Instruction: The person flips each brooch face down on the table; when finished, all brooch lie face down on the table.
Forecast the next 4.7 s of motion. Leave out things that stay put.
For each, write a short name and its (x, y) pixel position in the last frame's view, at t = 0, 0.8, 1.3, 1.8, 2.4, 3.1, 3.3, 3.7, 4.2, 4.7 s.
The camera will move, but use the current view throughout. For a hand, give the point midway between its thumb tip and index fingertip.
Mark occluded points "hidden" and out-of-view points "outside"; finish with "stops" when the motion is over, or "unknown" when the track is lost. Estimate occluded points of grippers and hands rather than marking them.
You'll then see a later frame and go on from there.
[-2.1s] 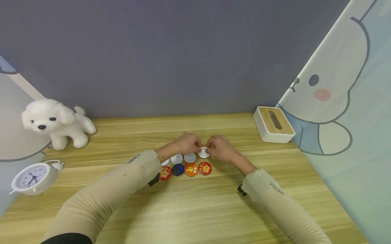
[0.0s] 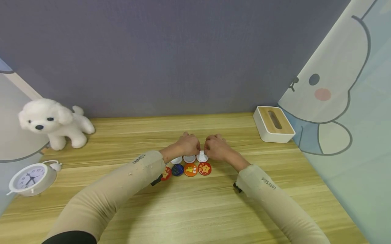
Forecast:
left hand: (198, 155) (198, 155) (192, 148) (171, 149) (154, 172) (157, 179) (157, 179) (158, 179) stops
right hand: (205, 154) (205, 154) (203, 154) (188, 153) (167, 173) (166, 180) (165, 179) (167, 177) stops

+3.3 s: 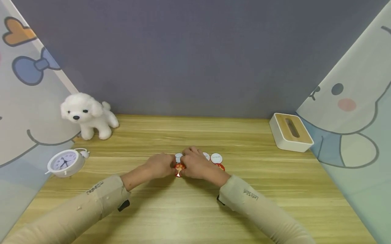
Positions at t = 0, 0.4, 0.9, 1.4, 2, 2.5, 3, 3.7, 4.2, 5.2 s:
left hand: (173, 174) (174, 174) (174, 171) (174, 171) (173, 170) (175, 167) (175, 166) (177, 166) (175, 168) (171, 171)
right hand: (180, 175) (182, 173) (183, 172) (180, 171) (177, 175) (182, 172) (187, 169) (186, 171) (182, 167) (183, 169)

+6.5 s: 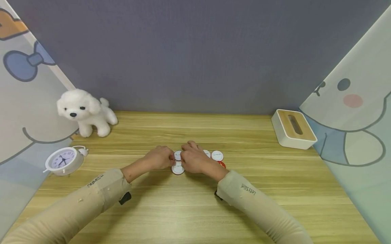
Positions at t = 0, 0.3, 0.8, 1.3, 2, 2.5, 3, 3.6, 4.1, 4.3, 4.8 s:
left hand: (171, 168) (171, 167) (171, 160) (181, 163) (186, 170) (185, 171) (188, 169) (187, 167) (189, 167) (189, 166) (188, 160)
right hand: (183, 166) (182, 166) (184, 154) (196, 162) (194, 172) (194, 171) (194, 168) (192, 174) (190, 173) (191, 171) (196, 166)

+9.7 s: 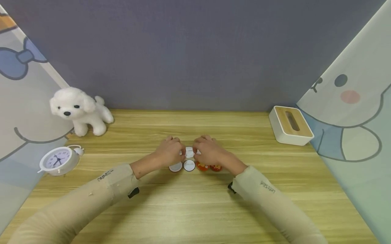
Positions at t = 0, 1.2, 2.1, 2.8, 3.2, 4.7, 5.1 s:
left hand: (183, 161) (197, 168) (197, 169) (199, 169) (200, 169) (198, 162) (202, 159)
right hand: (194, 158) (207, 169) (206, 171) (208, 169) (207, 169) (208, 168) (211, 167)

